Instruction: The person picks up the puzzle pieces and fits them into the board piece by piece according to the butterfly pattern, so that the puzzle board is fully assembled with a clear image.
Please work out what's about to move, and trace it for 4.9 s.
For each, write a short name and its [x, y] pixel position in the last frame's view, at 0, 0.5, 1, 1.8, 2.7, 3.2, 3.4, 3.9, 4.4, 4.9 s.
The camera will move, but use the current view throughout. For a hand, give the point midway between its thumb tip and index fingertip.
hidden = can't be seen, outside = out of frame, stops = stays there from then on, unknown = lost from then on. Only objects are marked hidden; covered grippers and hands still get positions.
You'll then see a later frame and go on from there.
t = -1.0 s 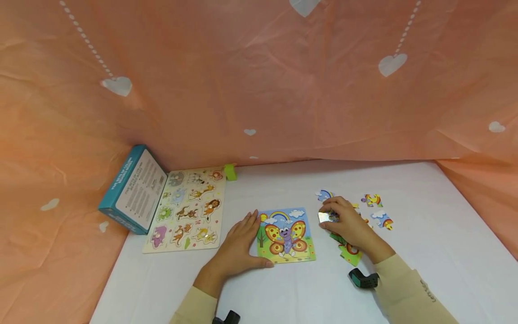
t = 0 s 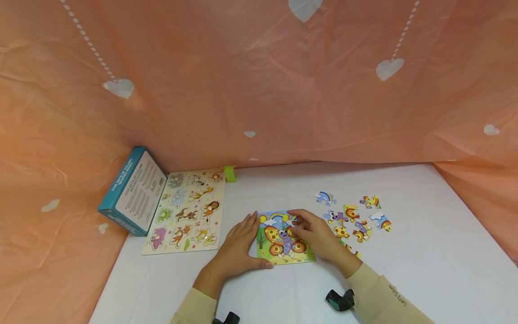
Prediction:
sun corner puzzle piece: [287, 222] [276, 222] [267, 223] stops
blue rainbow puzzle piece: [325, 198] [325, 198] [325, 198] [325, 198] [325, 198] [325, 198] [325, 197] [320, 198] [302, 209] [283, 221]
right hand: [288, 221] [281, 231] [269, 238] [277, 217] [340, 177] [328, 198] [329, 200] [326, 194] [309, 205] [290, 217]

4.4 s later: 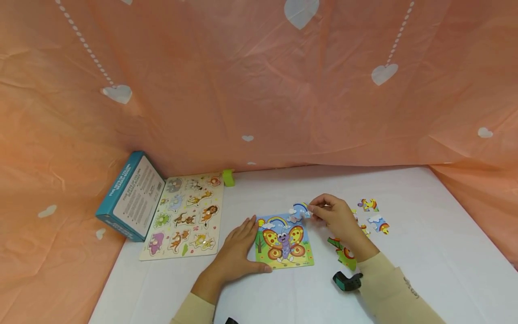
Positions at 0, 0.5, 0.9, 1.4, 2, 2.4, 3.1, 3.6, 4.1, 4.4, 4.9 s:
blue rainbow puzzle piece: [300, 212] [282, 224] stops
right hand: [307, 208] [288, 220] [286, 222] [281, 223] [298, 204] [326, 185] [382, 170] [384, 183] [371, 199] [373, 211] [380, 221]

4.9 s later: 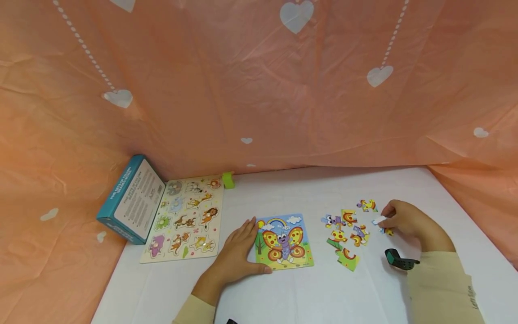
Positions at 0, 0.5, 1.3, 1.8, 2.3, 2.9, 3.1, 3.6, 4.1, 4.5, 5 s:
cloud corner puzzle piece: [382, 223] [371, 207] [331, 204] [304, 220] [295, 224] stops
right hand: [379, 221] [366, 205] [331, 199] [303, 213] [294, 218] [294, 218] [289, 223] [288, 236] [288, 238] [287, 235] [296, 220]

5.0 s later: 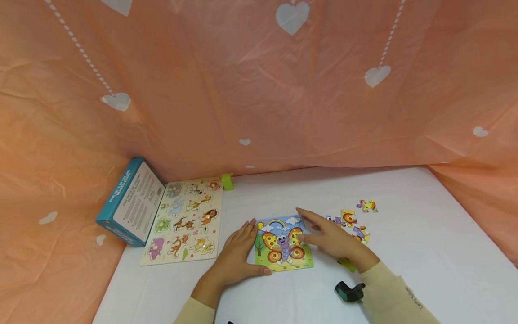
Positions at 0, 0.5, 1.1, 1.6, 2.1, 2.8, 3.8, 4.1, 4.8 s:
yellow spotted wing puzzle piece: [367, 206] [367, 206] [367, 206] [367, 206] [365, 206] [347, 208] [299, 236] [296, 237] [295, 238]
right hand: [295, 222] [330, 202] [381, 189] [367, 202] [370, 206] [352, 204] [302, 232] [299, 235] [295, 242]

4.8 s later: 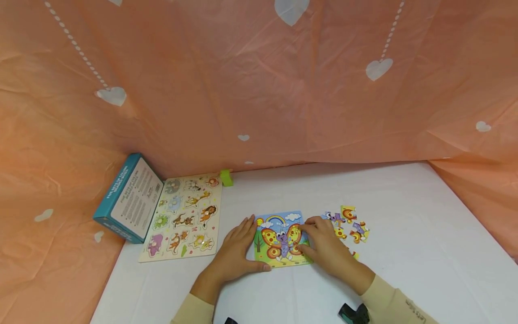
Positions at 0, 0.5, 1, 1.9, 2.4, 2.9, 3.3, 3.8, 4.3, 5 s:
right hand: [295, 238] [297, 237] [296, 237] [286, 247] [291, 235] [317, 208] [340, 194] [363, 187] [345, 207] [352, 206]

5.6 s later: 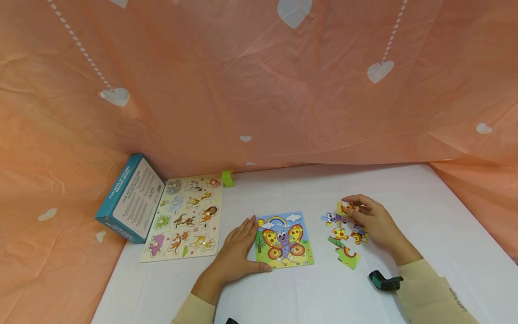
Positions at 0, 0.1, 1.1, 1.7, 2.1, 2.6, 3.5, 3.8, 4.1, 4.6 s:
orange wing and grass puzzle piece: [346, 210] [342, 212] [307, 244] [301, 250] [301, 252] stops
right hand: [342, 205] [339, 206] [305, 235] [298, 242] [297, 244] [288, 264] [295, 243] [314, 218] [329, 205] [342, 198]

